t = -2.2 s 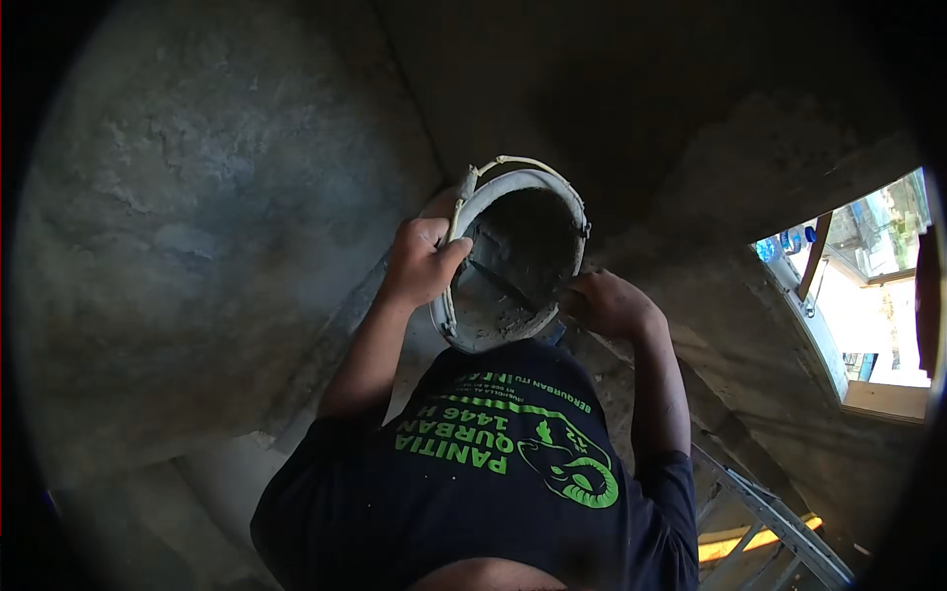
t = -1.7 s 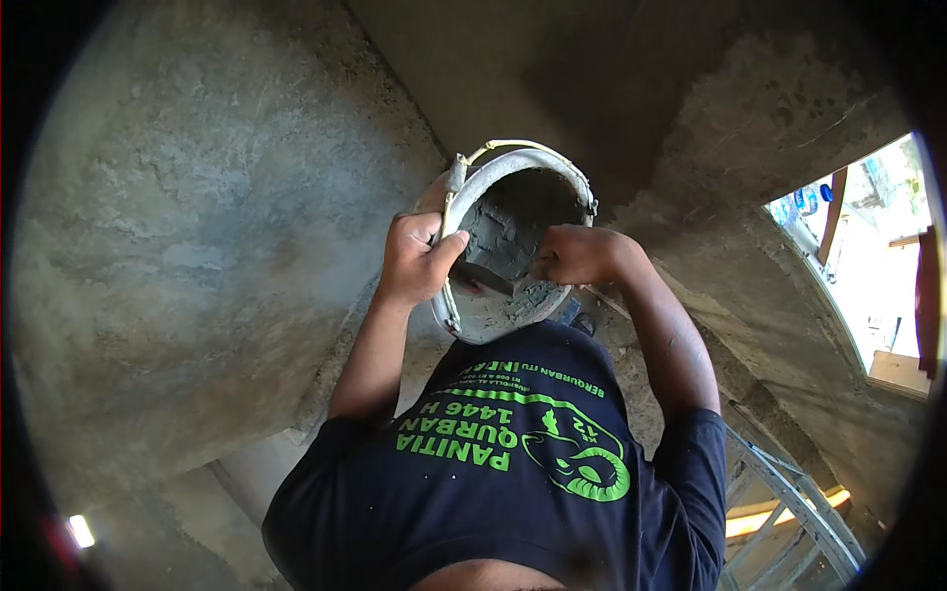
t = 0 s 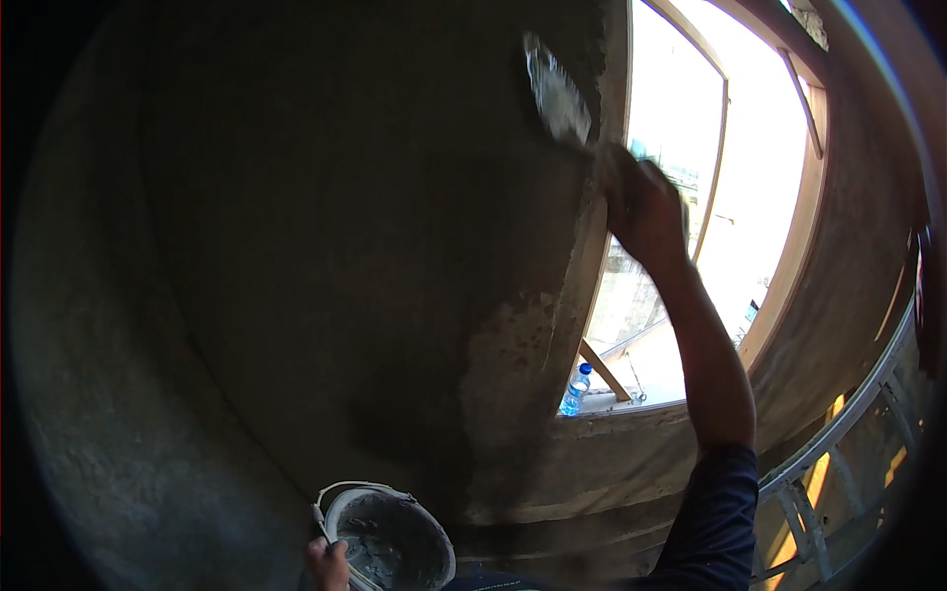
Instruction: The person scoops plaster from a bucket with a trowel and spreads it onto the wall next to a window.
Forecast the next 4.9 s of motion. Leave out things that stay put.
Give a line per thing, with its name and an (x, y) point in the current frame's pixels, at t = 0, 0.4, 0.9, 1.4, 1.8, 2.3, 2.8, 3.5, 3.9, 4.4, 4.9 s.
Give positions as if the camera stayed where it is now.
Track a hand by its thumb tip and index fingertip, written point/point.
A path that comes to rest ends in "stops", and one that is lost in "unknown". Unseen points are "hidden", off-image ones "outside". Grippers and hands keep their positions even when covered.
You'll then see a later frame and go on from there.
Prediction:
white plaster bucket: (389, 544) (387, 544) (387, 543) (392, 543) (388, 545) (387, 551) (393, 555) (411, 560) (406, 559) (401, 555) (390, 553)
pointed metal trowel: (562, 106) (522, 206) (577, 182) (563, 119) (576, 126) (510, 279) (583, 254) (484, 317) outside (475, 361) (479, 530)
right hand: (611, 181)/(611, 143) (598, 252)/(577, 217) (630, 251)/(618, 214) (613, 180)/(600, 146) (632, 199)/(619, 163) (581, 318)/(557, 290) (612, 332)/(604, 289) (535, 373)/(530, 367) (617, 41)/(614, 10) (528, 391)/(521, 385) (513, 567)/(505, 559)

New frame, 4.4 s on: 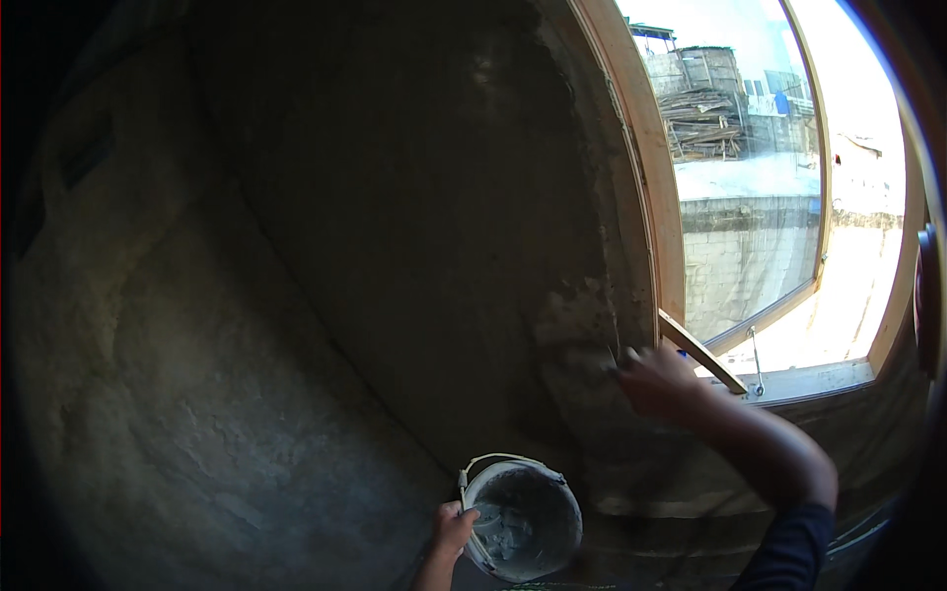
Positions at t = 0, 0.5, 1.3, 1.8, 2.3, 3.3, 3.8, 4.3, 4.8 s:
white plaster bucket: (522, 520) (518, 518) (500, 510) (505, 513) (507, 516) stops
pointed metal trowel: (587, 359) (600, 511) (511, 534) (494, 536) (511, 545) (624, 197) (627, 192) (653, 224) (658, 234)
left hand: (476, 512)/(478, 511) (479, 508)/(476, 514) (467, 503)/(453, 514) (465, 510)/(457, 519) (463, 508)/(461, 516) (470, 512)/(467, 516) stops
right hand: (633, 386)/(631, 380) (613, 552)/(614, 543) (563, 537)/(557, 529) (540, 544)/(537, 540) (562, 546)/(557, 558) (681, 284)/(669, 238) (687, 273)/(670, 231) (697, 300)/(684, 268) (702, 317)/(691, 283)

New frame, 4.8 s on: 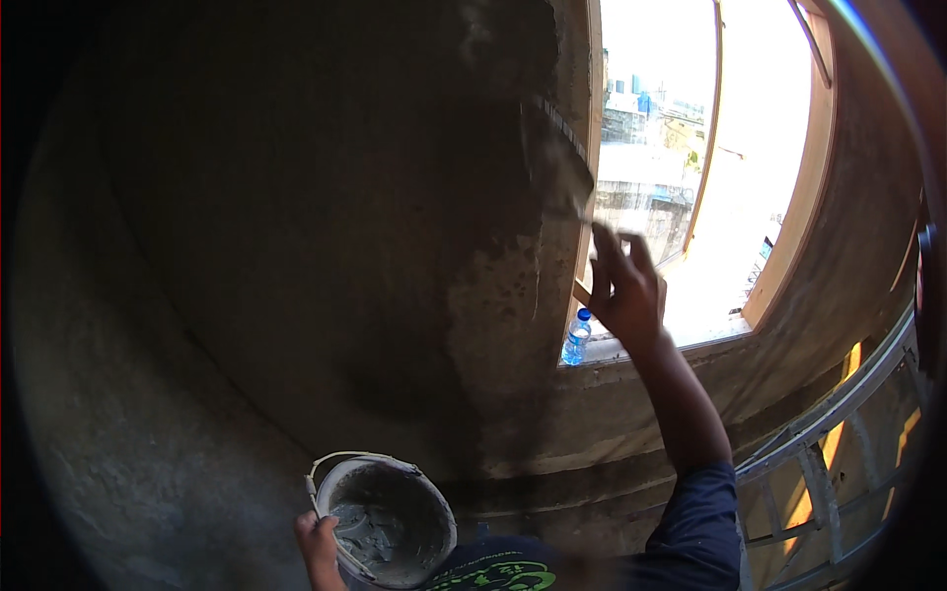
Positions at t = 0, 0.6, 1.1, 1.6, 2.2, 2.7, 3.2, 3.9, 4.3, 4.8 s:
pointed metal trowel: (559, 164) (479, 355) (421, 575) (395, 565) (440, 365) (442, 102) (446, 114) (453, 109) (434, 412) (387, 519)
left hand: (334, 521)/(333, 520) (332, 518)/(333, 516) (338, 528)/(337, 535) (341, 524)/(336, 543) (329, 526)/(330, 536) (329, 522)/(327, 535) (331, 526)/(332, 536) (330, 522)/(331, 531) (333, 523)/(336, 532) (332, 525)/(333, 541)
right hand: (603, 261)/(598, 220) (538, 406)/(521, 373) (474, 556)/(461, 547) (459, 549)/(459, 560) (503, 452)/(467, 411) (484, 202)/(482, 149) (490, 211)/(486, 167) (497, 204)/(498, 157) (498, 454)/(484, 429) (442, 535)/(428, 525)

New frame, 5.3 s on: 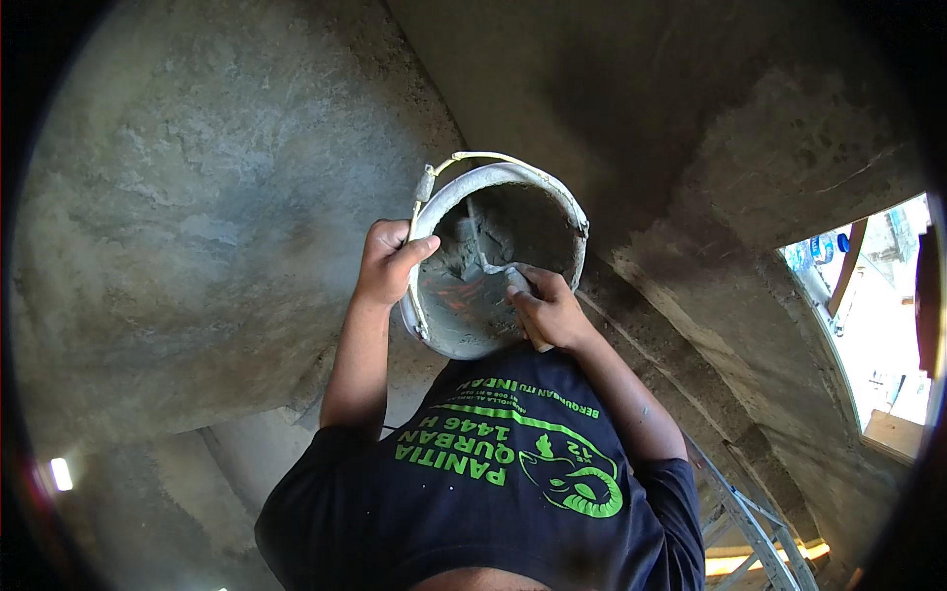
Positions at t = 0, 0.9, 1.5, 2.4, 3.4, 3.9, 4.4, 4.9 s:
pointed metal trowel: (479, 248) (632, 220) hidden hidden hidden (791, 41) (688, 197) (517, 281)
left hand: (432, 240)/(423, 259) (429, 239)/(424, 248) (436, 231)/(432, 237) (436, 232)/(436, 233) (437, 229)/(431, 235) (430, 233)/(437, 224) (430, 240)/(429, 245) (441, 229)/(431, 246)
right hand: (510, 291)/(503, 285) (680, 338)/(637, 306) unknown

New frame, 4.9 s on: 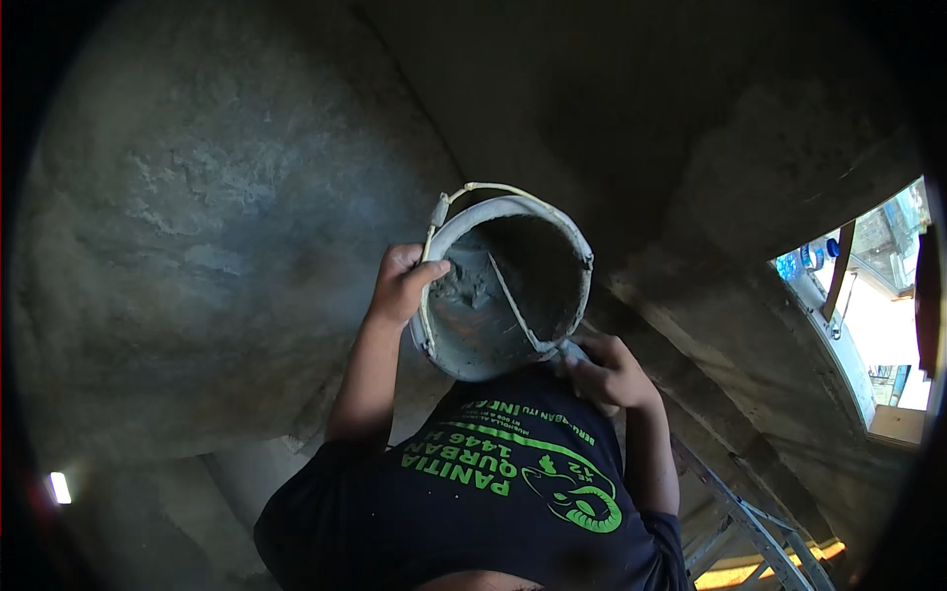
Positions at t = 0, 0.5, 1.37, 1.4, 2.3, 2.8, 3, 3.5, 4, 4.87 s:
pointed metal trowel: (516, 310) (492, 286) (491, 287) (493, 287) (767, 66) (770, 113) (788, 47) (790, 90) (798, 55) (747, 72)
left hand: (444, 263)/(435, 278) (440, 272)/(425, 289) (439, 266)/(437, 279) (439, 265)/(438, 278) (437, 263)/(444, 260) (429, 268)/(435, 264) (431, 266)/(436, 265) (431, 266)/(433, 268) (432, 268)/(436, 266) (431, 269)/(439, 258)
right hand: (569, 360)/(561, 360) (525, 320)/(525, 340) (555, 319)/(531, 332) (557, 319)/(533, 333) (750, 192)/(780, 155) (750, 218)/(771, 184) (789, 170)/(805, 131) (774, 186)/(794, 149) (790, 171)/(811, 133) (745, 176)/(765, 134)

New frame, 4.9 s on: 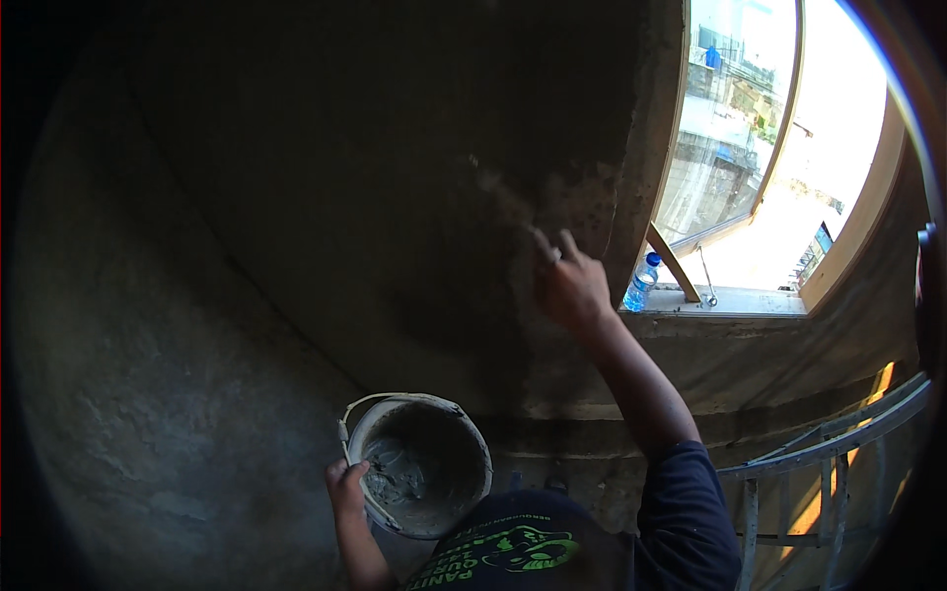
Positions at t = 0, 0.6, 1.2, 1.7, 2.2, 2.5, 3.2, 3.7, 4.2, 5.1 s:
white plaster bucket: (419, 467) (419, 467) (433, 473) (493, 490) (504, 503) (492, 505) (443, 511) (413, 480) (407, 473) (406, 457)
pointed metal trowel: (503, 198) (500, 233) (535, 449) (564, 465) (552, 471) (536, 480) (530, 477) (510, 428) (493, 402) (497, 449)
left hand: (362, 467)/(365, 456) (360, 464)/(363, 457) (373, 463)/(377, 459) (429, 477)/(431, 487) (443, 492)/(442, 490) (434, 491)/(416, 479) (378, 500)/(366, 486) (359, 473)/(345, 462) (361, 484)/(348, 475) (360, 460)/(349, 448)
right hand: (540, 272)/(537, 232) (548, 301)/(538, 255) (553, 483)/(548, 478) (577, 497)/(571, 494) (567, 500)/(554, 497) (556, 505)/(545, 501) (549, 502)/(545, 495) (532, 465)/(533, 461) (514, 442)/(516, 437) (549, 462)/(535, 447)

